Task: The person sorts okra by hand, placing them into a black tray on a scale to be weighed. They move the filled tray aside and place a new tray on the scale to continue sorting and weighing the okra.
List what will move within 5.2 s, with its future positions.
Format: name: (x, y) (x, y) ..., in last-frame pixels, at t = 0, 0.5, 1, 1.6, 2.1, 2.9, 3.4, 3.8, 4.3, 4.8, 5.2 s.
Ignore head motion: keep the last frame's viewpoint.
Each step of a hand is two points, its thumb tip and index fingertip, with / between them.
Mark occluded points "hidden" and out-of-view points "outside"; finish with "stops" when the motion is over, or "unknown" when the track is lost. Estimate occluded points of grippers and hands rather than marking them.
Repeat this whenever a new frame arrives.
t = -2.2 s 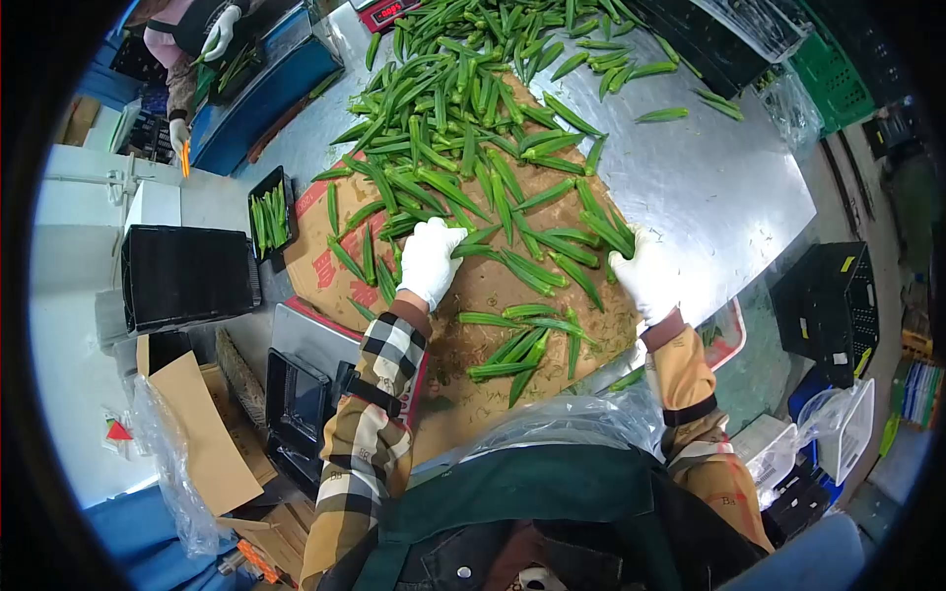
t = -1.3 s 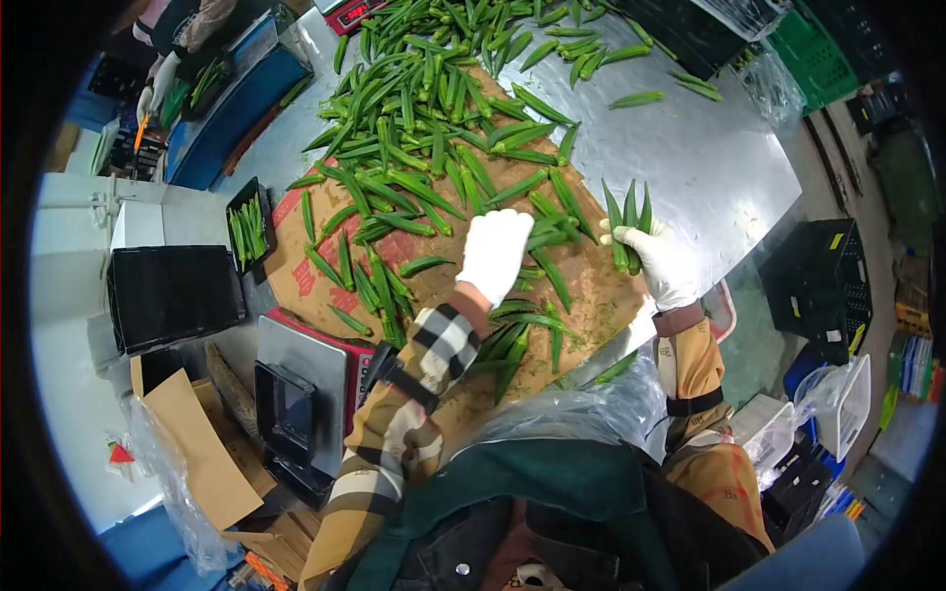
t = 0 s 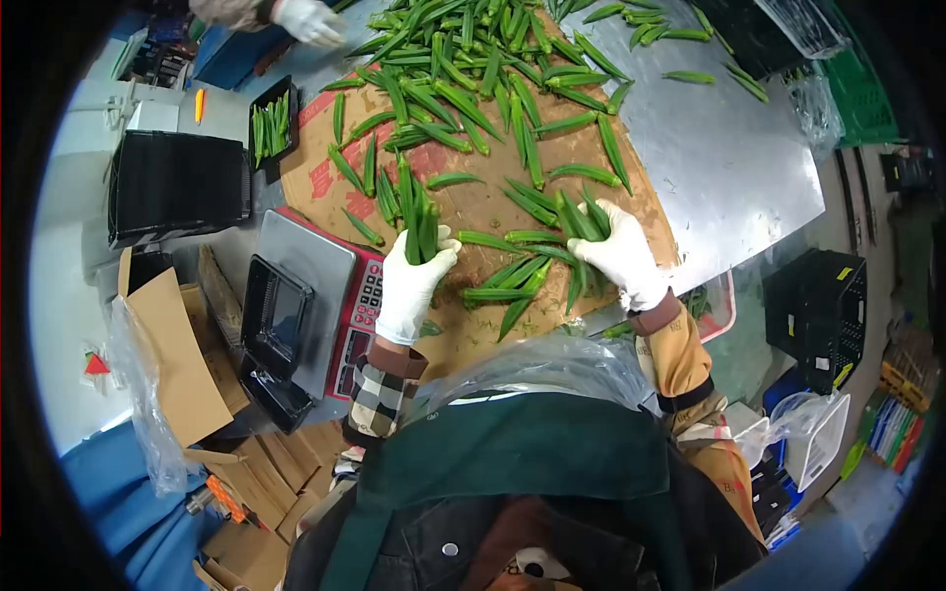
bunch of green okra: (420, 229) (477, 214) (479, 276) (494, 279) (423, 276) (276, 303) (274, 316) stops
handful of green okra: (582, 220) (625, 281) (540, 285) hidden hidden hidden hidden hidden hidden hidden hidden
single okra pod: hidden hidden hidden hidden hidden (571, 253) (550, 253) (369, 284) (291, 319) stops
left hand: (454, 250)/(443, 231) (486, 244)/(482, 224) (485, 309)/(502, 263) (463, 309)/(491, 269) (349, 330)/(413, 253) (270, 310)/(240, 293) (435, 325)/(427, 292) (366, 322)/(356, 295) (244, 360)/(233, 352) (251, 377)/(244, 371) (264, 364)/(255, 360)
right hand: (572, 244)/(581, 206) (618, 274)/(612, 259) (549, 284)/(528, 249) (530, 304)/(515, 254) (512, 355)/(478, 295) (565, 297)/(587, 297) (546, 316)/(543, 313) (514, 342)/(502, 330) (514, 336)/(504, 324) stops

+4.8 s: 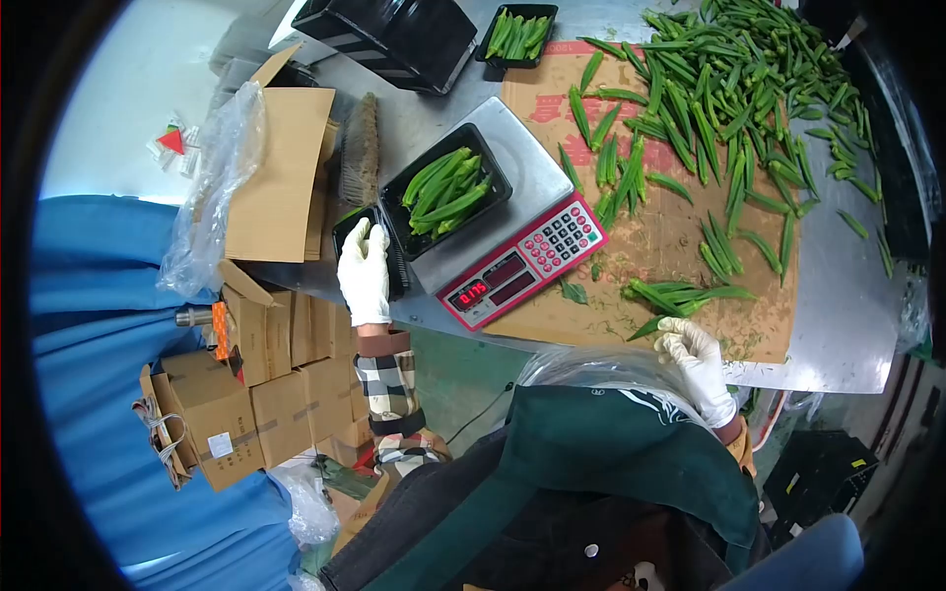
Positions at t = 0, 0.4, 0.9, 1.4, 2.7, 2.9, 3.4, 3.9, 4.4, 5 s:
black plastic tray: (445, 189) (445, 189) (447, 187) (497, 84) (534, 40) stops
black plastic tray: (370, 254) (370, 254) (370, 254) (370, 254) (370, 254) (370, 254) (370, 259) (375, 250) (432, 201) (448, 190)
bunch of green okra: (445, 189) (445, 189) (447, 188) (497, 83) (534, 42) stops
single okra pod: (455, 204) (455, 204) (459, 202) (504, 89) hidden hidden hidden hidden hidden hidden
few okra pods: hidden hidden hidden hidden (658, 306) (658, 306) (658, 306) (651, 300) (648, 325) (680, 300)
left hand: (378, 230)/(368, 221) (399, 227)/(385, 219) (417, 233)/(424, 241) (446, 119)/(457, 126) (448, 53)/(430, 45) (381, 152)/(345, 146) (394, 251)/(392, 249) (365, 245)/(372, 255) (444, 237)/(440, 226) (648, 302)/(662, 278)
right hand: (667, 340)/(661, 325) (666, 337)/(660, 323) (666, 336)/(660, 324) (671, 332)/(665, 320) (700, 323)/(703, 311) (704, 330)/(711, 319) (682, 342)/(691, 328) (653, 300)/(660, 279) (661, 327)/(663, 317) (682, 319)/(691, 304)

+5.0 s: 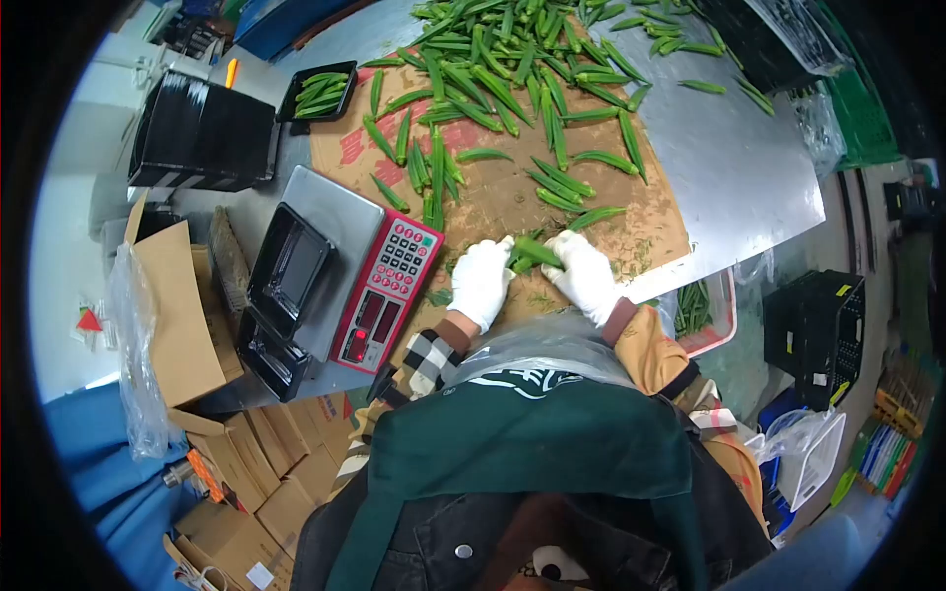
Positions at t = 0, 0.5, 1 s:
small bunch of okra: (514, 259) (433, 217) (444, 152)
few okra pods: (540, 253) (524, 262) (626, 131)
left hand: (508, 271)/(510, 242) (446, 241)/(440, 244) (451, 165)/(432, 157)
right hand: (546, 270)/(547, 251) (547, 259)/(535, 242) (618, 144)/(630, 131)

